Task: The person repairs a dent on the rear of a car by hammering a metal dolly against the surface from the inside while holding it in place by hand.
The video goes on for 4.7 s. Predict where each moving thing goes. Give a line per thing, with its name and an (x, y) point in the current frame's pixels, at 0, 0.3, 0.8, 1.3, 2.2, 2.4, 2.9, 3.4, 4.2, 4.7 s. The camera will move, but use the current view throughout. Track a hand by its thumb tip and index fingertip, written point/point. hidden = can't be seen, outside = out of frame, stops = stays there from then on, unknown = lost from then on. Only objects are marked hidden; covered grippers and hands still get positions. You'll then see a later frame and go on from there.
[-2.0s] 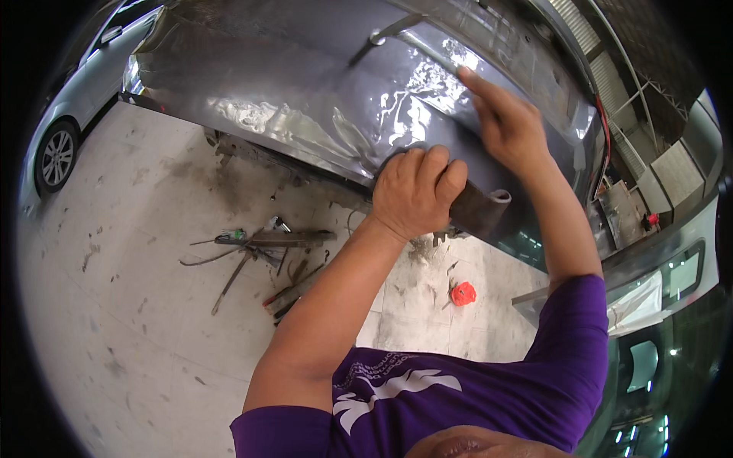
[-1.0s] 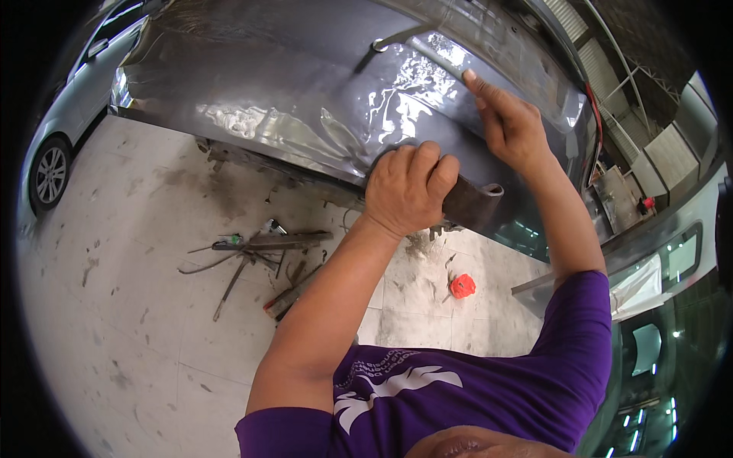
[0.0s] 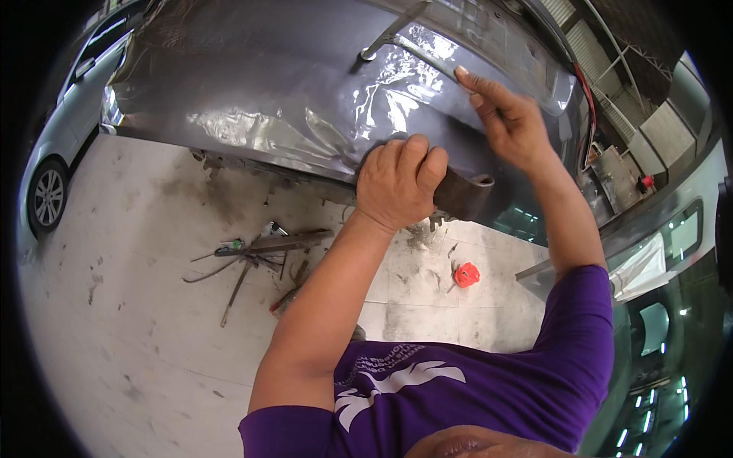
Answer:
silver T-shaped pick hammer: (409, 46) (437, 40) (497, 51) (569, 153) (429, 190) (428, 190) (434, 193) (431, 203) (446, 188) (457, 170)
dark steel dolly bar with curled end: (460, 195) (458, 194) (450, 190) (432, 208) (361, 221) (361, 221) (401, 263) (444, 245) (451, 243) (457, 230)
dented grey car tailgate: (353, 74) (367, 55) (381, 51) (393, 70) (412, 121) (414, 119) (427, 120) stops
left hand: (433, 165)/(438, 149) (436, 164)/(437, 149) (428, 160)/(431, 147) (401, 175)/(416, 167) (347, 210)/(356, 195) (350, 210)/(352, 198) (399, 264)/(389, 244) (423, 257)/(423, 231) (433, 249)/(432, 222) (348, 175)/(303, 147)
right hand: (480, 97)/(463, 73) (492, 104)/(481, 75) (513, 113)/(504, 85) (534, 193)/(527, 179) (457, 219)/(451, 223) (457, 221)/(453, 226) (468, 241)/(463, 229) (468, 242)/(455, 226) (467, 236)/(468, 226) (470, 227)/(474, 216)

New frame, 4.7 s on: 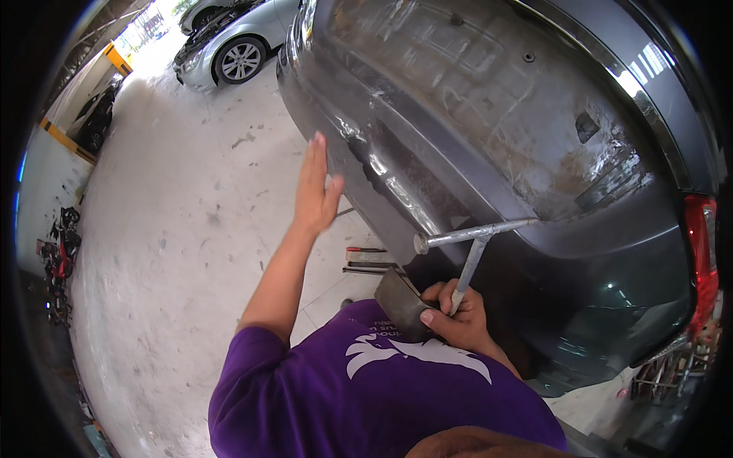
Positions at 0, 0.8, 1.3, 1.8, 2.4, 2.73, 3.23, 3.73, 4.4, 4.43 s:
silver T-shaped pick hammer: (478, 247) (470, 245) (474, 244) (483, 245) (500, 273) (494, 275) (492, 280) (523, 228) (461, 138) (469, 133)
dark steel dolly bar with curled end: (403, 303) (403, 304) (404, 303) (406, 305) (414, 302) (421, 314) (398, 263) (442, 261) (444, 256) (444, 256)
dented grey car tailgate: (470, 160) (470, 160) (470, 160) (470, 160) (470, 160) (470, 160) (470, 160) (483, 150) (469, 154) (469, 154)
left hand: (344, 178)/(320, 137) (388, 84)/(337, 76) (437, 152)/(375, 109) (435, 146)/(380, 103) (385, 300)/(416, 268) (408, 327)/(417, 294) (427, 266)/(386, 234) (453, 260)/(428, 238) (455, 250)/(431, 231) (455, 250)/(431, 231)
right hand: (424, 315)/(445, 311) (419, 315)/(442, 309) (421, 315)/(443, 309) (424, 314)/(445, 307) (429, 319)/(454, 310) (431, 318)/(453, 312) (459, 317)/(453, 317) (506, 290)/(486, 278) (515, 203)/(497, 168) (516, 201)/(498, 166)

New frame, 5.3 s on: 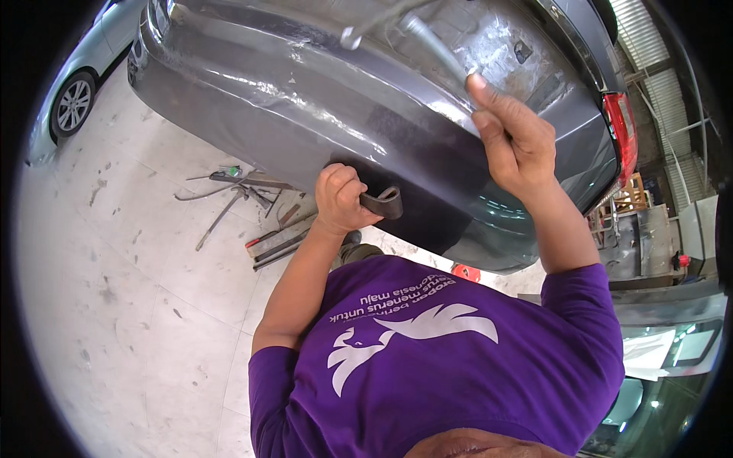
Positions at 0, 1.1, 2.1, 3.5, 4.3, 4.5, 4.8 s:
silver T-shaped pick hammer: (421, 32) (385, 40) (383, 32) (405, 18) (420, 11) (425, 25) outside
right hand: (472, 116)/(454, 85) (467, 99)/(451, 66) (464, 92)/(443, 60) (477, 81)/(469, 52) (476, 90)/(460, 58) (487, 97)/(477, 65) (477, 94)/(466, 62)

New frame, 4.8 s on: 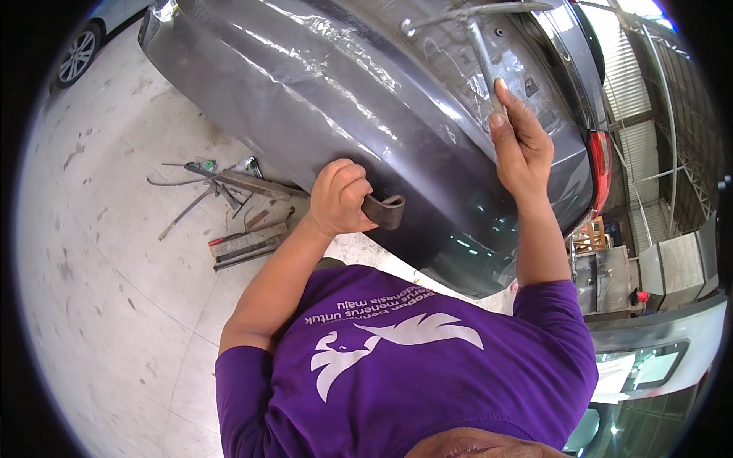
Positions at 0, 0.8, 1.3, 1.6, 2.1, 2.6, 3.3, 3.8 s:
silver T-shaped pick hammer: (475, 34) (415, 27) (416, 30) (446, 21) (463, 21) outside (570, 63) (585, 255)
dark steel dolly bar with curled end: (383, 212) (381, 211) (378, 211) (376, 214) (377, 213) (383, 214) (384, 215) (362, 205)
dented grey car tailgate: (412, 92) (403, 81) (409, 76) (409, 73) (405, 73) (401, 72) (400, 69) (422, 84)
left hand: (389, 200)/(369, 183) (389, 202)/(368, 185) (386, 203)/(364, 187) (386, 204)/(363, 188) (382, 206)/(364, 186) (386, 201)/(369, 184) (392, 204)/(372, 186) (368, 193)/(351, 180)
right hand: (485, 121)/(482, 92) (473, 93)/(467, 61) (470, 98)/(462, 67) (478, 103)/(470, 71) (474, 107)/(470, 74) (431, 49)/(422, 20) (558, 135)/(552, 107) (575, 270)/(576, 247)

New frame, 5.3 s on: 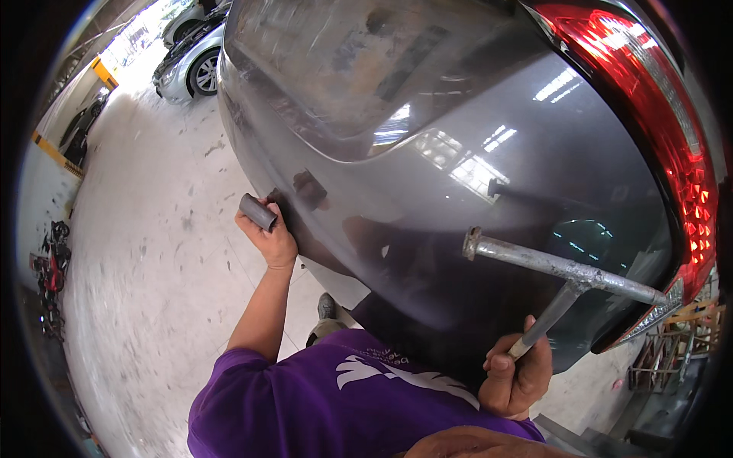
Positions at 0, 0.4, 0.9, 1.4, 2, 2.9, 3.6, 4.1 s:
silver T-shaped pick hammer: (570, 289) (557, 304) (563, 298) (555, 297) (533, 323) (596, 268) (613, 270) (309, 82)
dark steel dolly bar with curled end: (259, 213) (257, 209) (259, 209) (262, 207) (253, 209) (272, 203) (303, 209) (320, 223)
dented grey car tailgate: (355, 149) (343, 149) (345, 148) (346, 140) (338, 146) (347, 144) (348, 123) (340, 109)
left hand: (269, 202)/(257, 203) (271, 200)/(251, 199) (273, 201)/(256, 200) (276, 199)/(257, 198) (265, 201)/(254, 202) (284, 196)/(266, 196) (313, 201)/(287, 189) (331, 221)/(305, 200)
right hand: (498, 354)/(529, 310) (494, 360)/(527, 316) (494, 356)/(526, 312) (493, 358)/(524, 314) (487, 359)/(516, 322) (517, 344)/(545, 299) (541, 337)/(557, 300) (340, 166)/(345, 120)

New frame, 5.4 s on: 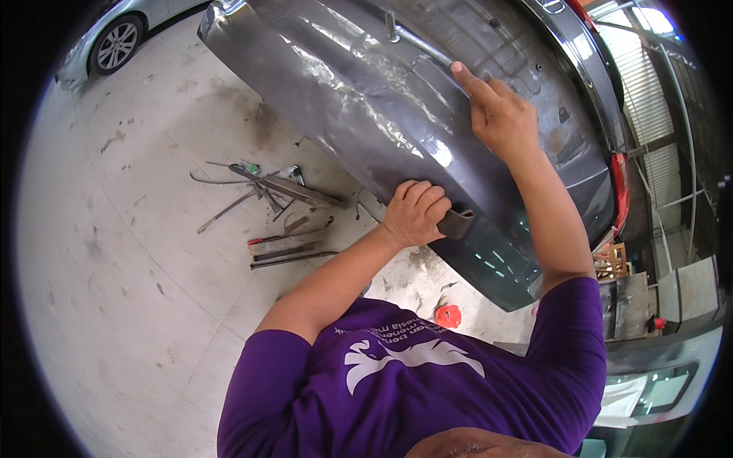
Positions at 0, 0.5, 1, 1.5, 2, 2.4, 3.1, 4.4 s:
silver T-shaped pick hammer: (412, 40) (405, 34) (419, 26) (426, 24) (422, 30) (413, 26) (409, 21) (390, 45)
right hand: (476, 96)/(454, 67) (478, 83)/(450, 56) (475, 78)/(450, 52) (470, 72)/(445, 47) (470, 75)/(447, 51) (467, 76)/(443, 54) (462, 69)/(437, 45) (463, 97)/(426, 70)

